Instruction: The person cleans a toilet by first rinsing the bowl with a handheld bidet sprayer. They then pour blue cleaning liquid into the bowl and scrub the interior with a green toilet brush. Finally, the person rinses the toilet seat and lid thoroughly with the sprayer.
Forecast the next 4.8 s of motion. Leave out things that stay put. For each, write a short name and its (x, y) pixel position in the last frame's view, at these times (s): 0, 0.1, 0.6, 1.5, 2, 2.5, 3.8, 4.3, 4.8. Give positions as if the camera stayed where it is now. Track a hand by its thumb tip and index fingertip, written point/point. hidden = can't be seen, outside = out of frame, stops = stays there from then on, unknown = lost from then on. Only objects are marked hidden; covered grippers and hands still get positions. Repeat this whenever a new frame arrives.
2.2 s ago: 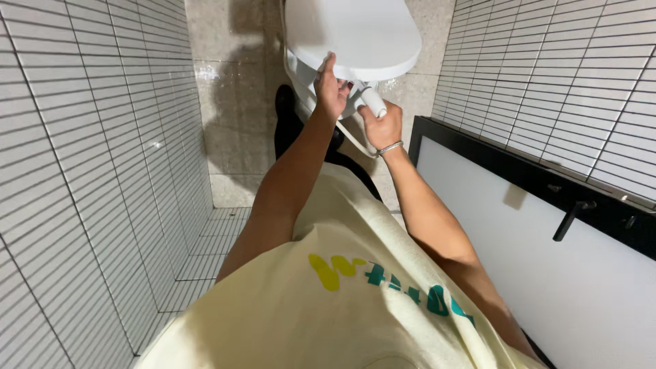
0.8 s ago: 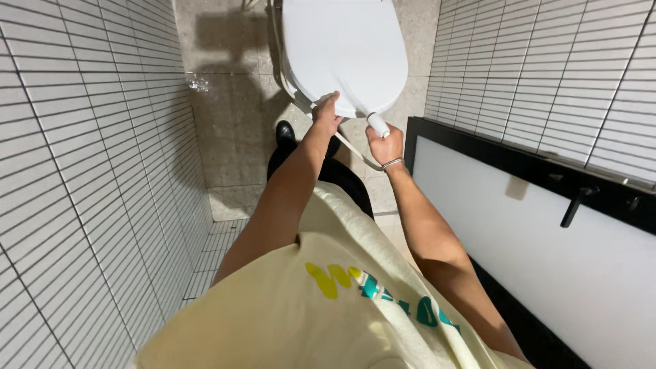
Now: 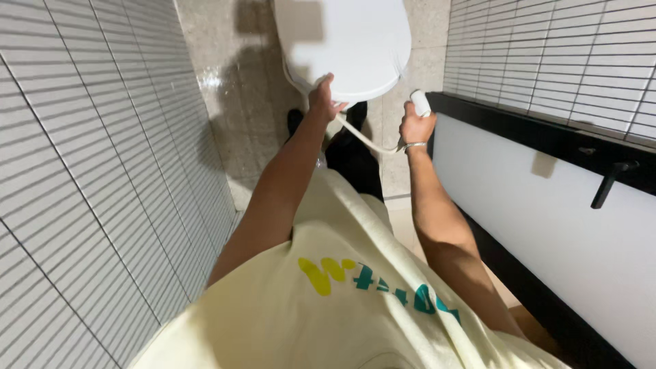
white handheld bidet sprayer: (420, 104) (425, 95) (448, 61) (368, 90) (400, 46) (374, 9) outside outside outside
white toilet lid and seat: (344, 43) (350, 58) (344, 63) (346, 41) (344, 35) (341, 28) outside outside outside
left hand: (330, 75)/(332, 78) (321, 71)/(329, 78) (302, 79)/(316, 83) (293, 75)/(320, 80) (329, 71)/(338, 88) (338, 66)/(343, 84) outside/(340, 9) outside/(348, 4) outside/(348, 0)
right hand: (406, 102)/(405, 111) (415, 94)/(415, 104) (430, 61)/(432, 68) (365, 92)/(365, 87) (380, 44)/(379, 54) (359, 10)/(359, 25) outside outside outside

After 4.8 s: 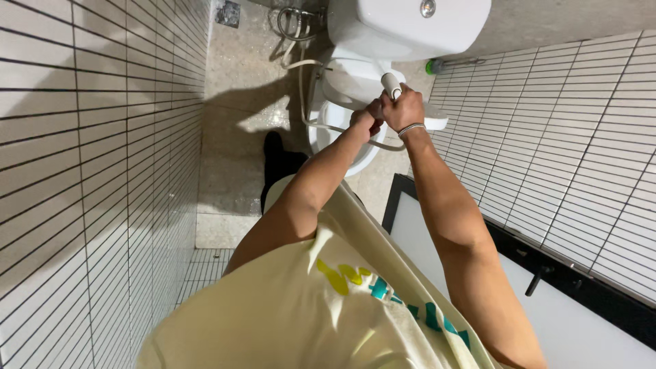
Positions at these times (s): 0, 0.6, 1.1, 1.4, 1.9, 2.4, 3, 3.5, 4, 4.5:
white handheld bidet sprayer: (391, 86) (446, 106) (479, 98) (453, 96) (463, 106) (460, 107) (437, 119) (443, 137) (426, 154) (403, 173)
white toilet lid and seat: (367, 94) (374, 98) (379, 99) (376, 94) (377, 98) (377, 97) (376, 103) (382, 97) (400, 67) (395, 64)
left hand: (379, 98)/(380, 110) (355, 87)/(360, 102) (346, 92)/(348, 105) (343, 91)/(348, 104) (336, 93)/(339, 101) (331, 95)/(336, 105) (340, 109)/(343, 115) (342, 78)/(350, 94) (373, 13)/(367, 50) (374, 56)/(359, 53)
right hand: (384, 94)/(393, 93) (441, 107)/(440, 109) (470, 101)/(467, 101) (455, 97)/(456, 94) (459, 108)/(456, 108) (457, 110)/(454, 109) (432, 121)/(428, 126) (439, 135)/(437, 137) (424, 152)/(423, 152) (402, 167)/(401, 169)

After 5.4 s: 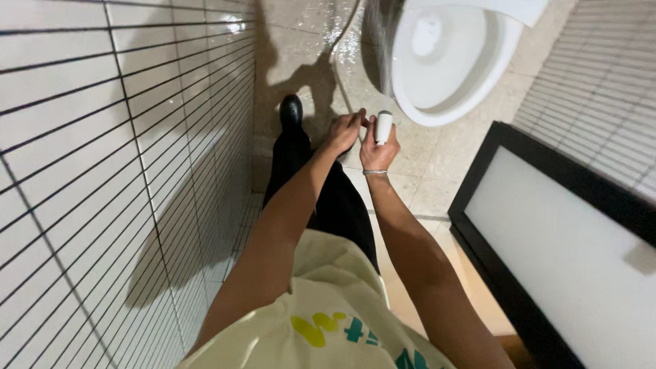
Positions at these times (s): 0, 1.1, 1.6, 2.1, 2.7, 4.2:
white handheld bidet sprayer: (383, 128) hidden hidden (418, 71) (400, 141) (392, 170)
left hand: (364, 110)/(366, 120) (325, 104)/(333, 114) (318, 112)/(324, 117) (348, 102)/(351, 111) (389, 112)/(387, 117) (387, 71)/(388, 74)

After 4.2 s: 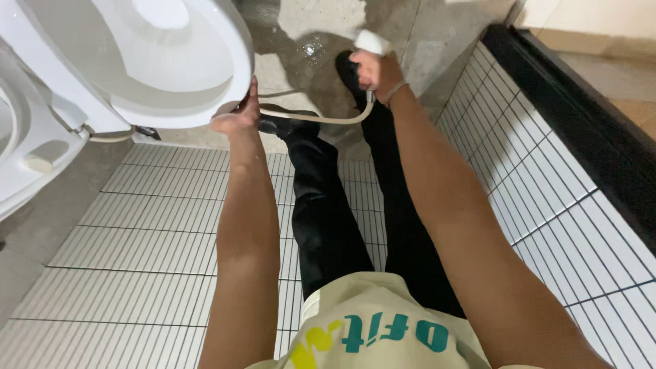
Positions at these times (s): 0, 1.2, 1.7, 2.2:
white handheld bidet sprayer: (372, 44) (25, 260) hidden hidden
left hand: (208, 108)/(220, 83) (29, 259)/(17, 262) unknown
right hand: (355, 56)/(365, 60) (40, 248)/outside (102, 236)/(97, 231) unknown

